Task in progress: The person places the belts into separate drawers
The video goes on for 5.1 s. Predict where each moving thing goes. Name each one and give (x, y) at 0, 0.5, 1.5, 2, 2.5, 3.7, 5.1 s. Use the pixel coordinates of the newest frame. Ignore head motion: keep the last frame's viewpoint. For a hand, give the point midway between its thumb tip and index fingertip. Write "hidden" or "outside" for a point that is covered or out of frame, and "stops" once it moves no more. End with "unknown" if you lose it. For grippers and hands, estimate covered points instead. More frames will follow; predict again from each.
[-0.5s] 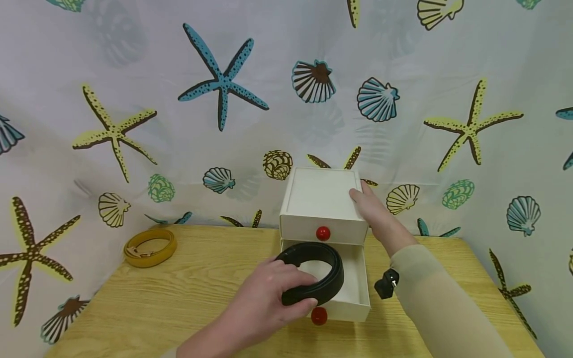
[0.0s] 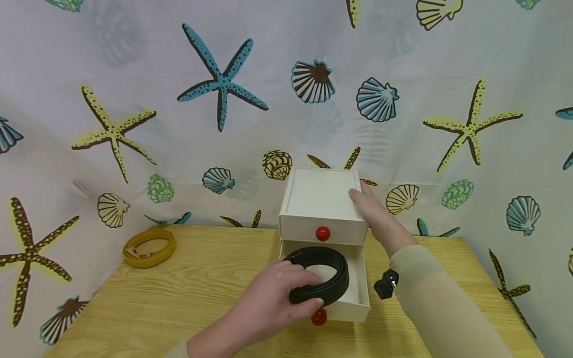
coiled black belt: (315, 275) (320, 274) (325, 269) (330, 268) (328, 266) stops
left hand: (306, 284) (309, 281) (315, 271) (319, 271) (318, 270) (312, 279) (317, 268)

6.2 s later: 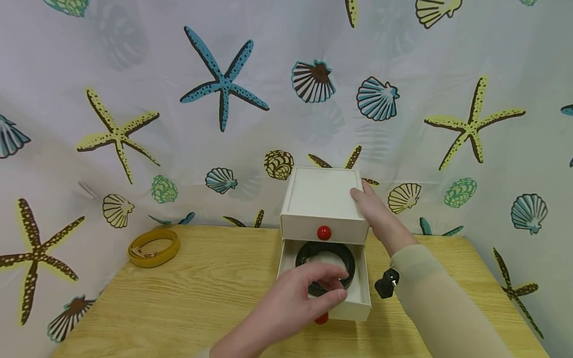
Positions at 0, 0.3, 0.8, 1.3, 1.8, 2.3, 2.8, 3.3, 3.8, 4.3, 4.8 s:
left hand: (328, 275) (326, 284) (323, 301) (321, 310) (319, 315) (316, 319) (314, 316) (309, 309) (309, 307) (309, 303) (308, 297)

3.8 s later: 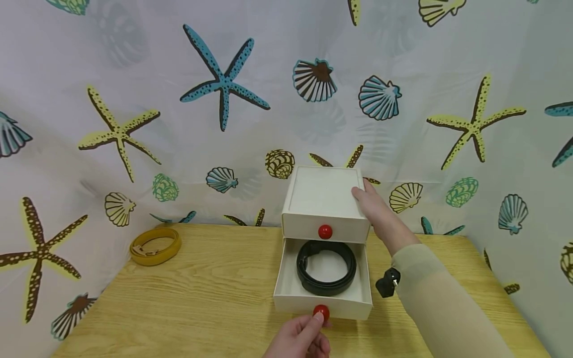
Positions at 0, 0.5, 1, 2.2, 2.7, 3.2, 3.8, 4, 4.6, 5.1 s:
white drawer with red knob: (322, 305) (323, 302) (323, 296) (324, 282) (323, 276) (323, 270) (324, 262) (323, 260) (324, 255) (324, 253)
left hand: (310, 306) (310, 302) (308, 296) (310, 282) (309, 276) (309, 269) (309, 260) (310, 258) (310, 252) (310, 251)

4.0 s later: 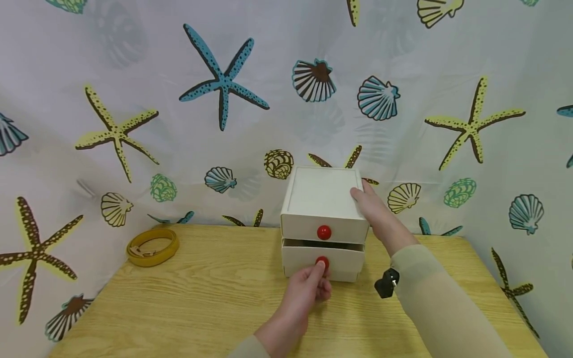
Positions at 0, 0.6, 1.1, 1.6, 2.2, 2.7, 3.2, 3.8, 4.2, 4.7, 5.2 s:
left hand: (309, 258) (310, 252) (309, 251) (309, 252) (309, 251) (309, 251) (308, 251) (304, 258) (301, 262) (301, 266) (302, 268)

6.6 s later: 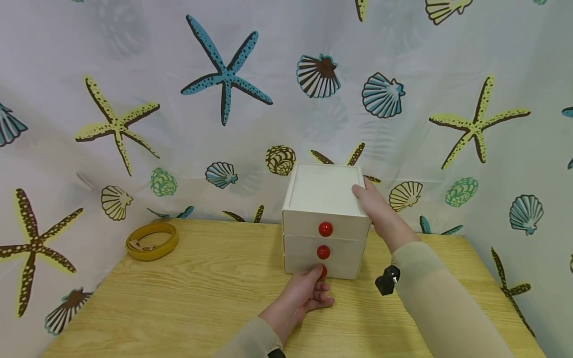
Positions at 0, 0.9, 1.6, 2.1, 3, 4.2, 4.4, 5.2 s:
white drawer with red knob: (322, 268) (323, 268) (323, 275) (321, 282) (321, 293) (320, 314) (320, 316) (321, 323)
left hand: (306, 261) (306, 262) (306, 270) (307, 278) (304, 292) (305, 311) (305, 315) (306, 321)

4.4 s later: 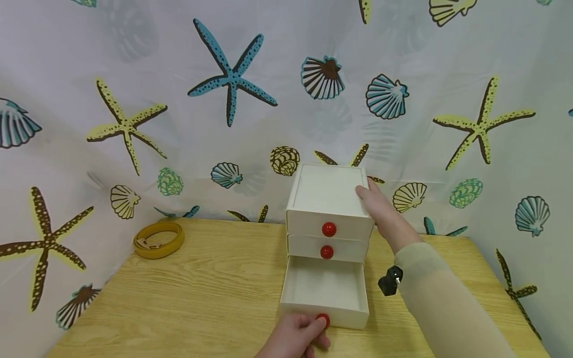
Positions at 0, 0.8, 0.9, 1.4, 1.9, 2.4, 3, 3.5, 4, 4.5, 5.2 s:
left hand: (309, 314) (309, 320) (309, 320) (309, 321) (304, 322) (292, 319) (277, 309) (262, 301) (243, 276) (224, 254) (207, 238)

